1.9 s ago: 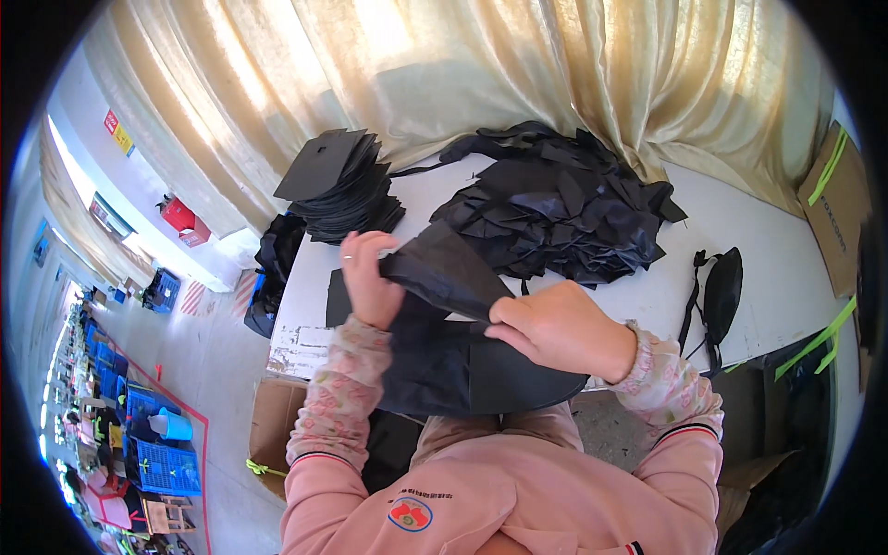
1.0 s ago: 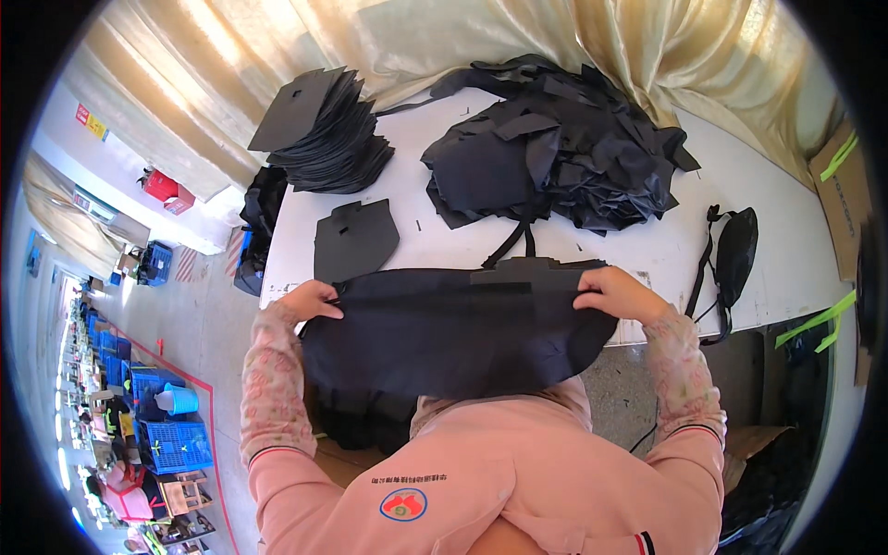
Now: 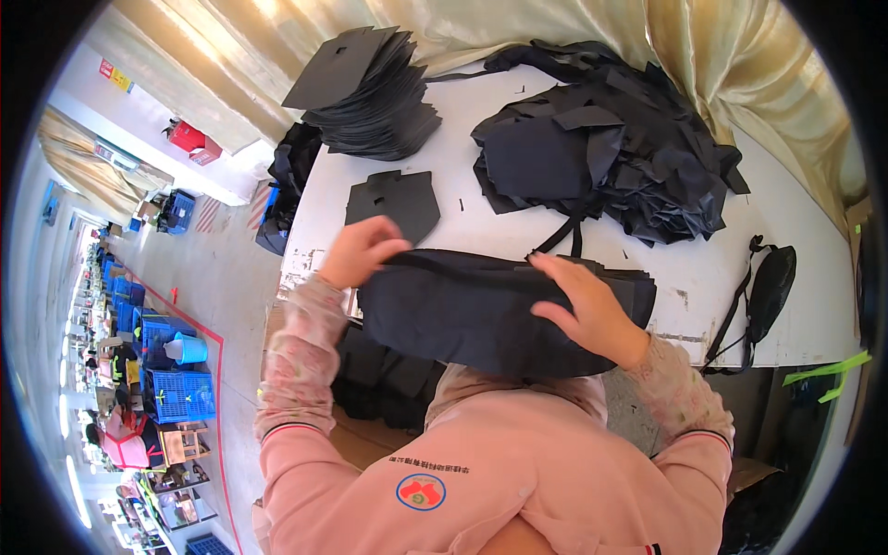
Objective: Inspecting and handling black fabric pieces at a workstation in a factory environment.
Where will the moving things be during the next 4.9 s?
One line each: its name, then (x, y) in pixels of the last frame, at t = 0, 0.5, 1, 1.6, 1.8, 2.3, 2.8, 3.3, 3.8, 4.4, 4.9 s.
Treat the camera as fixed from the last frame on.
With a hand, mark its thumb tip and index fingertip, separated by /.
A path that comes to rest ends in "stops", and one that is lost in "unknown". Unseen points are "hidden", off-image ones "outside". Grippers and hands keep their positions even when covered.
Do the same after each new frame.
long black fabric piece with strap: (486, 314) (475, 322) (524, 329) (552, 445) (579, 464) (513, 329) (530, 386) stops
stiff black slotted panel: (395, 207) (390, 210) (400, 164) (536, 306) (527, 323) (593, 325) (597, 333) (604, 339) (606, 334) (630, 346) (630, 346)
long black fabric piece with strap: (536, 158) (536, 158) (536, 158) (536, 158) (536, 158) (536, 158) (536, 158) (536, 158) (536, 158) (539, 160) (551, 245)
left hand: (408, 245)/(400, 244) (424, 246)/(407, 221) (368, 210)/(374, 185) (477, 294)/(476, 245) (489, 271)/(490, 253) (312, 244)/(316, 241) (487, 263)/(490, 235) (557, 305)/(578, 285) (568, 290)/(586, 268) (560, 343)/(577, 300) (556, 217)/(559, 204)
right hand: (541, 315)/(537, 259) (497, 281)/(492, 276) (505, 259)/(507, 259) (510, 264)/(498, 257) (531, 254)/(516, 275) (591, 289)/(594, 278) (594, 301)/(599, 281) (591, 304)/(601, 285) (589, 299)/(601, 288) (579, 199)/(591, 178) (503, 316)/(487, 292)

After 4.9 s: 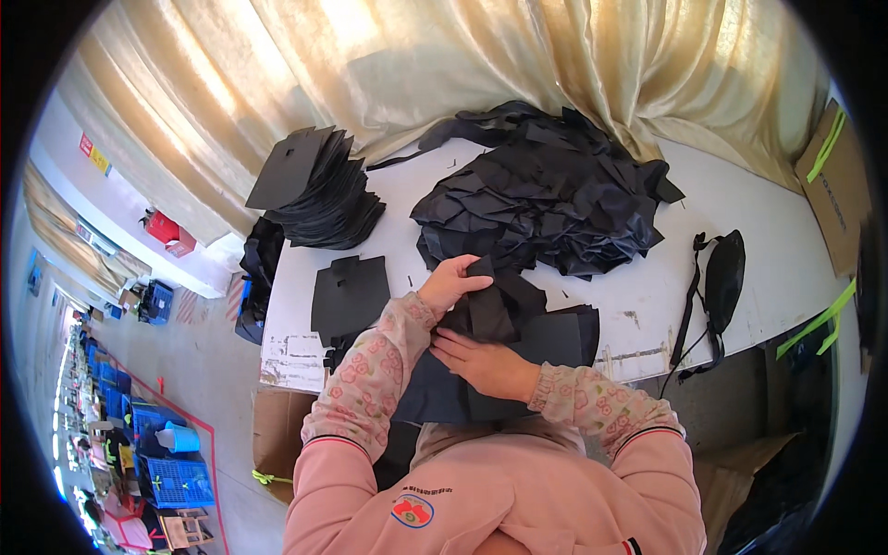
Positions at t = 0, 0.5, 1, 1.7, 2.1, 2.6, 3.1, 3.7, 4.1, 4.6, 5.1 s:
long black fabric piece with strap: (488, 302) (459, 256) (434, 244) (440, 339) (450, 392) (458, 372) (443, 371) (436, 374) (440, 372) (397, 380) (408, 406)
stiff black slotted panel: (350, 294) (350, 294) (350, 294) (350, 294) (350, 294) (350, 294) (350, 294) (348, 295) (353, 256) (468, 343) (459, 364)
left hand: (488, 277)/(492, 265) (461, 260)/(457, 213) (368, 236)/(351, 203) (375, 304)/(380, 289) (309, 373)/(309, 365) (363, 364)/(346, 360) (353, 342)/(354, 329) (377, 325)/(364, 305) (338, 295)/(339, 276) (418, 385)/(429, 350) (425, 338)/(424, 331)
right hand: (456, 372)/(437, 353) (495, 246)/(492, 224) (535, 268)/(530, 248) (532, 455)/(531, 441) (593, 381)/(593, 373) (551, 341)/(549, 311) (518, 380)/(499, 337) (462, 346)/(456, 353) (461, 328)/(468, 326) (456, 325)/(453, 310) (475, 357)/(462, 351)

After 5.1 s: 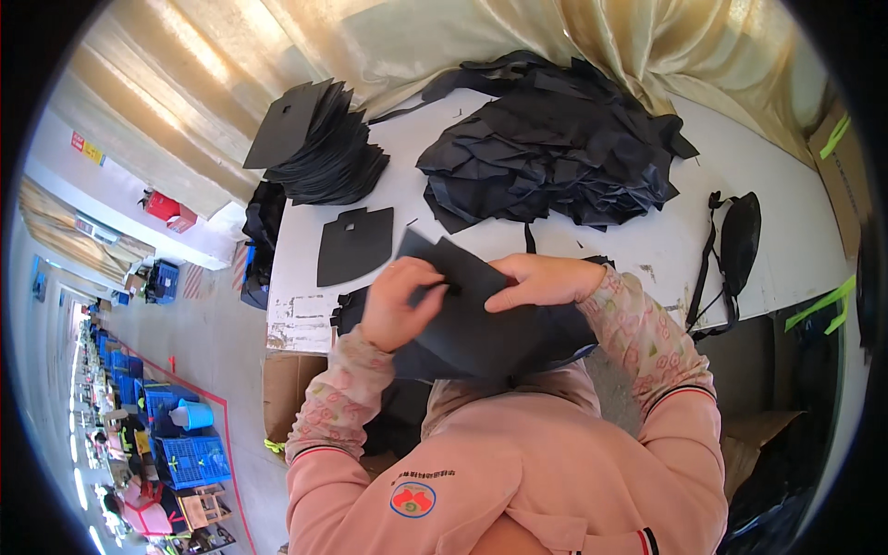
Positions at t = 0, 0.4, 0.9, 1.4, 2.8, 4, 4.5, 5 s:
long black fabric piece with strap: (420, 361) (452, 329) (451, 346) stops
stiff black slotted panel: (475, 314) (551, 318) (535, 325) (532, 325) (544, 319) stops
long black fabric piece with strap: hidden hidden hidden hidden (609, 142) (505, 192) (474, 253) (459, 349)
left hand: (437, 288)/(435, 280) (271, 309)/(272, 307) (502, 292)/(507, 267) (520, 301)/(541, 280) (533, 357)/(549, 309) (487, 194)/(483, 170) (397, 219)/(402, 203) (340, 332)/(337, 324)
right hand: (490, 307)/(476, 300) (563, 286)/(554, 267) (551, 300)/(546, 265) (549, 300)/(547, 269) (624, 146)/(624, 144) (565, 223)/(556, 202) (556, 358)/(553, 347) (586, 327)/(583, 322)

